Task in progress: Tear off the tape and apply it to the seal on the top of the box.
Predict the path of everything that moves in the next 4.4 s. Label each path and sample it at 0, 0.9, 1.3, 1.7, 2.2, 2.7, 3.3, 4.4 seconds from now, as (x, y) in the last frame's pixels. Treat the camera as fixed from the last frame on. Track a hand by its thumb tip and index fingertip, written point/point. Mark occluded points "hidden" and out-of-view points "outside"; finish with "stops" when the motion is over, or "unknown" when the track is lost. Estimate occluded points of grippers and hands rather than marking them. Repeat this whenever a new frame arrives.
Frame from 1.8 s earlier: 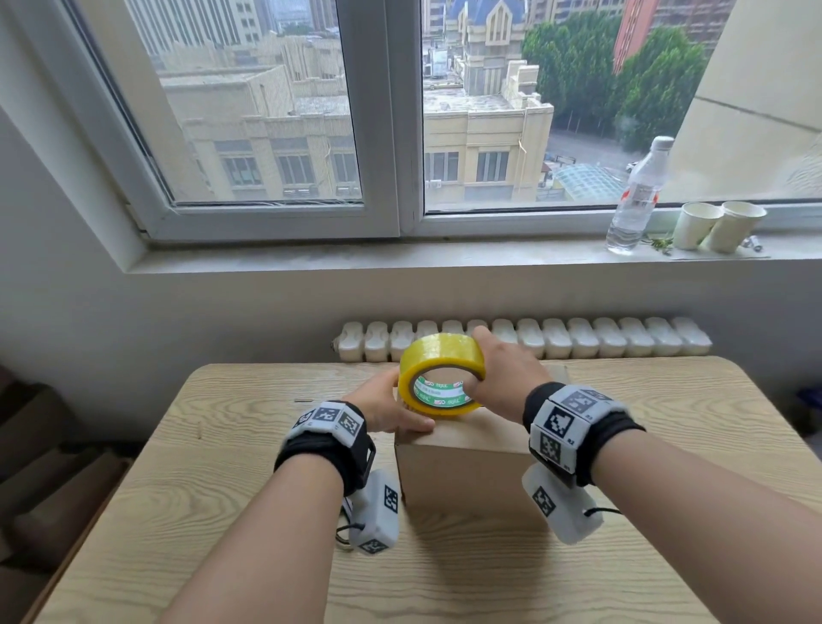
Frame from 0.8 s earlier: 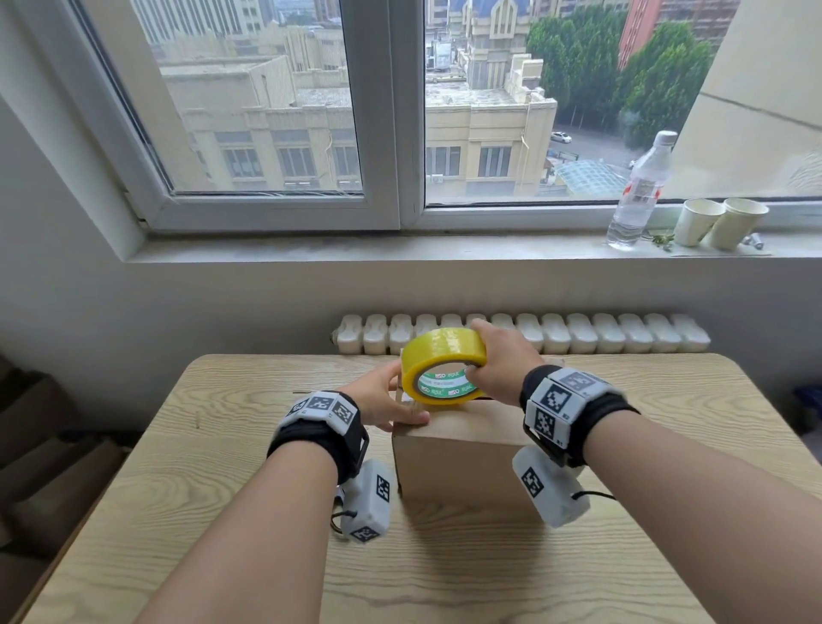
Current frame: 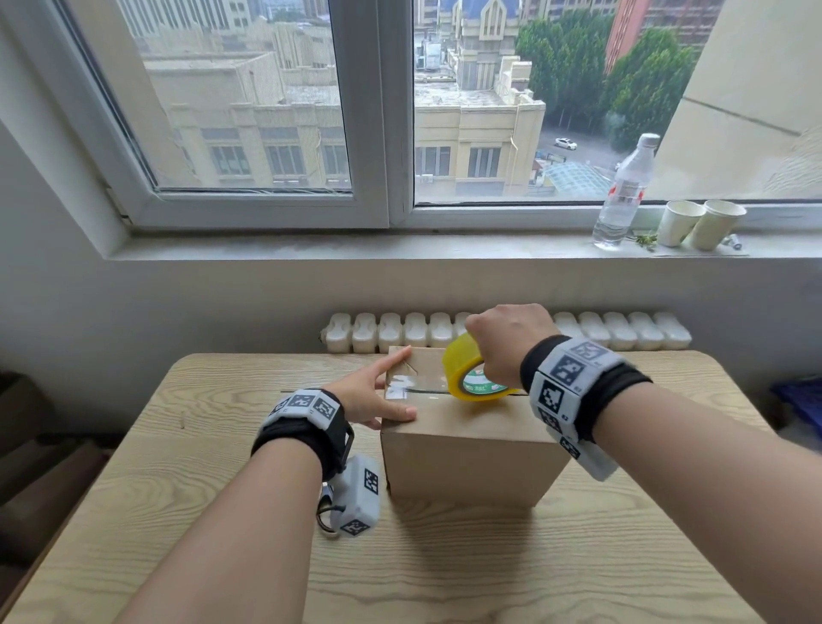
yellow packing tape roll: (473, 369) (462, 371) (482, 357) (486, 358) (503, 356) (525, 355) (512, 359) (525, 357)
left hand: (417, 415)/(412, 348) (435, 393)/(409, 332) (468, 424)/(457, 346) (484, 420)/(452, 340) (485, 418)/(458, 340) (486, 417)/(459, 338) (487, 417)/(458, 340) (493, 374)/(482, 338)
right hand: (487, 348)/(477, 344) (465, 346)/(459, 339) (499, 352)/(496, 324) (513, 363)/(510, 350) (538, 353)/(531, 337) (564, 346)/(558, 330) (539, 332)/(526, 327) (544, 356)/(550, 356)

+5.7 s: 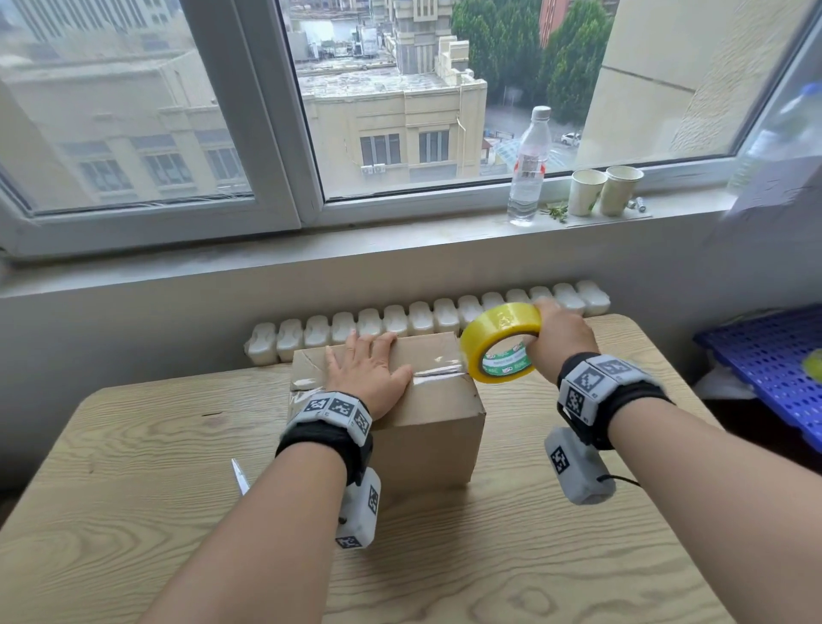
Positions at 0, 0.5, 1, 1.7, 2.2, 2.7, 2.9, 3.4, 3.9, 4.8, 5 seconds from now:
yellow packing tape roll: (501, 342) (506, 362) (507, 367) (496, 380) (487, 278) (402, 342) (408, 338) (416, 346) (420, 337) stops
brown cardboard box: (405, 418) (405, 418) (405, 418) (381, 415) (447, 364) (420, 406) (423, 407) (432, 410) (429, 406) (424, 404) (423, 403)
left hand: (409, 363)/(394, 331) (451, 359)/(427, 323) (459, 361)/(428, 329) (476, 439)/(475, 342) (453, 362)/(430, 274) (398, 417)/(382, 363) (399, 392)/(387, 360) (407, 405)/(387, 366) (410, 393)/(386, 365) (383, 410)/(384, 352) (355, 414)/(364, 359)
right hand: (534, 336)/(533, 323) (517, 363)/(529, 355) (498, 380)/(516, 372) (529, 376)/(525, 354) (531, 274)/(525, 246) (427, 320)/(404, 294) (426, 315)/(414, 290) (421, 324)/(423, 316) (431, 332)/(441, 323) (427, 365)/(430, 369) (399, 386)/(406, 390)

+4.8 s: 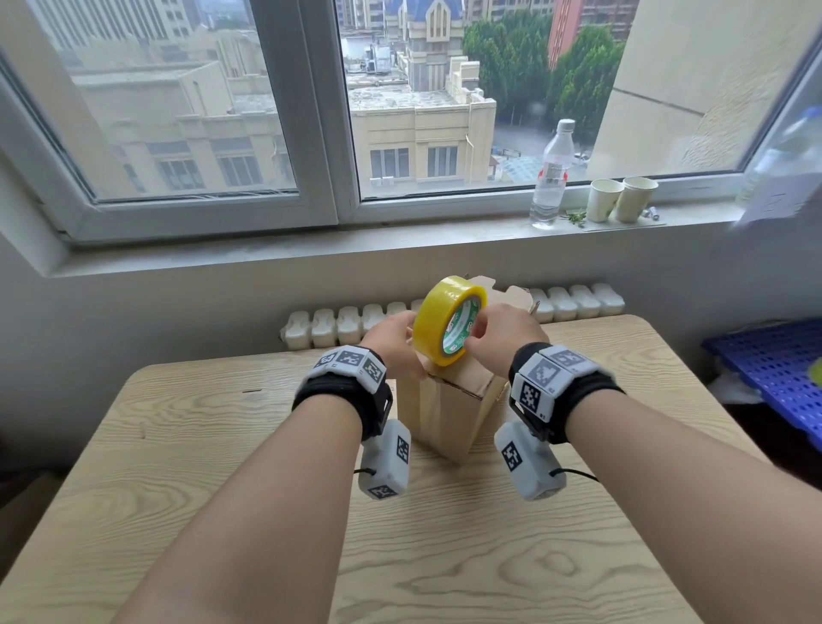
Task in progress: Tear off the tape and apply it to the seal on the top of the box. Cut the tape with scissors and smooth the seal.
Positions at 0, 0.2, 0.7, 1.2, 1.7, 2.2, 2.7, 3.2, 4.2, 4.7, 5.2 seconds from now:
yellow packing tape roll: (450, 320) (452, 317) (470, 319) (470, 319) (470, 319) (470, 319) (456, 319) (438, 315) (439, 307) (412, 289) (318, 309)
brown cardboard box: (456, 383) (453, 383) (465, 367) stops
black-handled scissors: (288, 454) (288, 454) (288, 454) (288, 454) (296, 477) (347, 432) (463, 401) (521, 385) (506, 372) (505, 353) (405, 333)
left hand: (430, 377)/(428, 327) (404, 379)/(410, 333) (275, 438)/(286, 413) (237, 466)/(250, 450) (243, 480)/(254, 466) (289, 399)/(304, 389) (438, 369)/(431, 337) (435, 356)/(432, 348) (440, 334)/(427, 316) (421, 310)/(404, 297) (334, 332)/(320, 318)
right hand: (472, 336)/(474, 340) (448, 352)/(454, 355) (349, 425)/(354, 431) (304, 475)/(307, 473) (302, 485)/(314, 475) (361, 441)/(357, 425) (473, 407)/(464, 397) (534, 391)/(528, 379) (505, 391)/(505, 378) (498, 370)/(515, 358) (413, 352)/(422, 342)

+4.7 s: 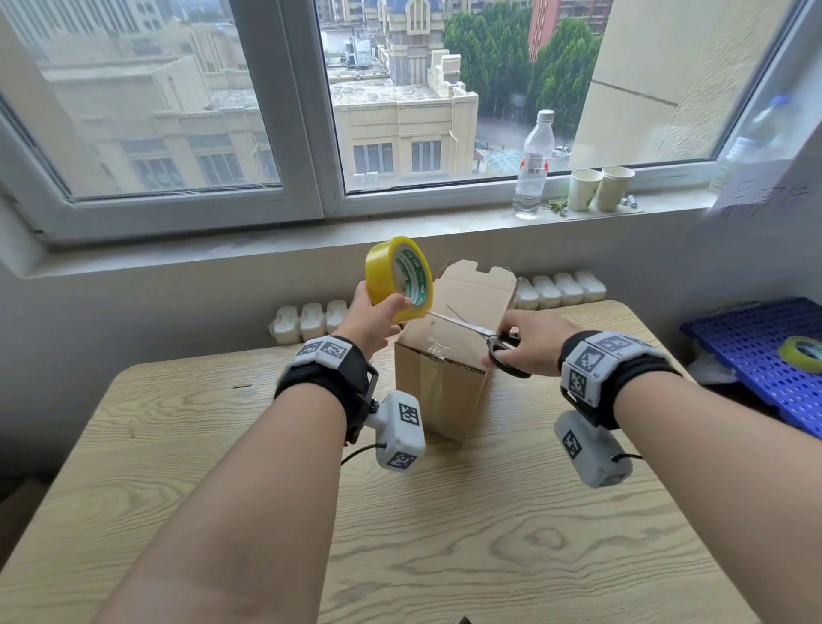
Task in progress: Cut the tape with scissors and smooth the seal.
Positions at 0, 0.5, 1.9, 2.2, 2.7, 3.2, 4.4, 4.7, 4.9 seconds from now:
yellow packing tape roll: (399, 278) (308, 299) (273, 475) (281, 461) stops
brown cardboard box: (452, 350) (452, 350) (452, 350) (452, 350) (465, 343) (466, 343) (472, 338) stops
black-handled scissors: (491, 336) (399, 319) (332, 461) (325, 449) stops
left hand: (409, 298)/(392, 286) (323, 322)/(309, 309) (252, 501)/(270, 488) (276, 454)/(278, 436) (443, 342)/(415, 332) (446, 364)/(438, 349) (411, 347)/(443, 310) stops
right hand: (484, 354)/(501, 343) (402, 338)/(411, 329) (353, 469)/(349, 466) (365, 403)/(359, 404) (453, 368)/(442, 340) (474, 366)/(465, 333) (452, 400)/(427, 387) (450, 418)/(445, 419) (443, 428)/(432, 424)

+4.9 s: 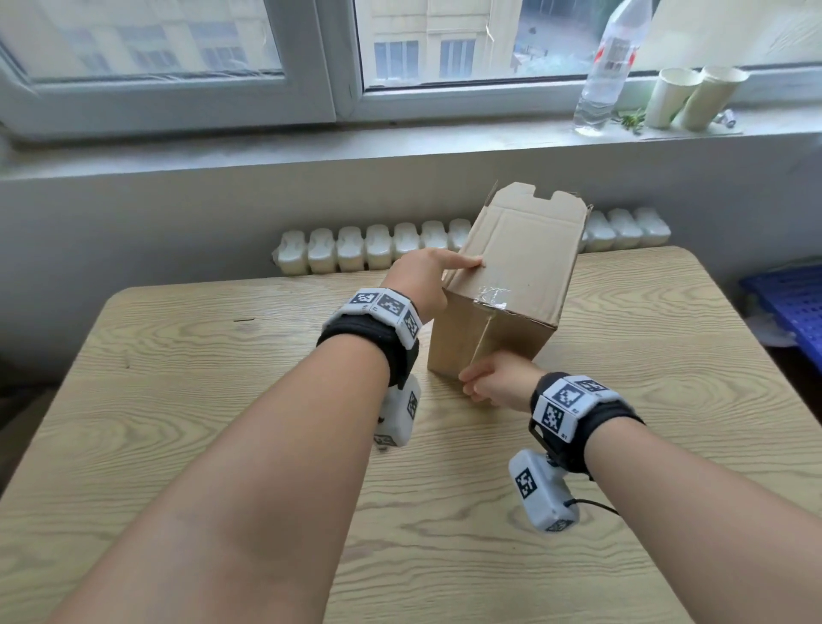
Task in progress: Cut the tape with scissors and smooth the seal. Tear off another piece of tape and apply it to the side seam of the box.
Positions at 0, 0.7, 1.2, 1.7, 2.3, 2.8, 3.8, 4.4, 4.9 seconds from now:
yellow packing tape roll: (281, 419) (281, 419) (267, 429) (299, 351) (455, 309) (466, 315) (419, 257) (391, 267) (330, 295)
left hand: (431, 292)/(482, 259) (256, 409)/(271, 402) (229, 434)/(252, 405) (315, 301)/(319, 315) (434, 272)/(449, 269) (457, 259)/(455, 250) (360, 214)/(363, 203) (362, 230)/(346, 226) (343, 195)/(334, 203)
right hand: (468, 389)/(455, 384) (336, 437)/(311, 428) (311, 441)/(296, 439) (349, 332)/(353, 332) (464, 242)/(465, 252) (478, 292)/(468, 287) (402, 238)/(406, 228) (384, 250)/(387, 242) (357, 281)/(356, 282)

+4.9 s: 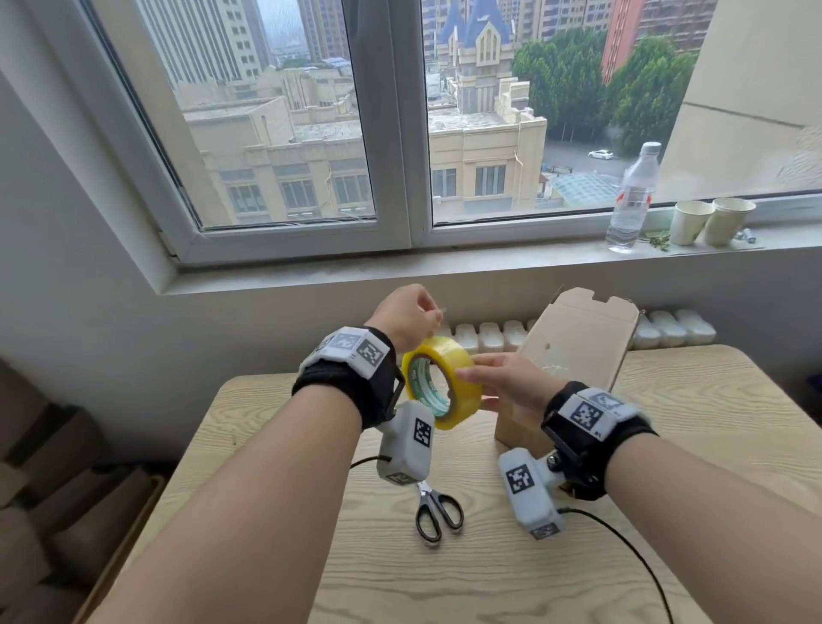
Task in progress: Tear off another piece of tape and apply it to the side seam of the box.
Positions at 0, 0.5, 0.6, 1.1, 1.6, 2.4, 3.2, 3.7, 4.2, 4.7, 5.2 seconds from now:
yellow packing tape roll: (441, 382) (434, 413) (432, 420) (404, 438) (403, 461) (382, 456) (385, 475) (393, 481) (373, 480) (357, 504) (357, 504)
black-handled scissors: (429, 498) (429, 498) (429, 498) (429, 498) (429, 498) (423, 491) (435, 456) (418, 457) (383, 458) (366, 483) (386, 486)
left hand: (441, 310)/(435, 316) (414, 317)/(409, 320) (406, 322)/(403, 325) (373, 334)/(369, 336) (365, 370)/(360, 372) (368, 381)/(364, 383) (384, 398)/(380, 400) (380, 395)/(378, 397) (330, 368)/(325, 373) (310, 392)/(308, 394) (340, 388)/(336, 392)
right hand: (451, 373)/(446, 374) (422, 401)/(423, 407) (413, 399)/(417, 417) (388, 432)/(389, 435) (385, 457)/(389, 459) (428, 504)/(438, 497) (443, 472)/(439, 446) (429, 457)/(433, 461) (392, 455)/(401, 451) (392, 484)/(389, 475) (407, 473)/(403, 467)

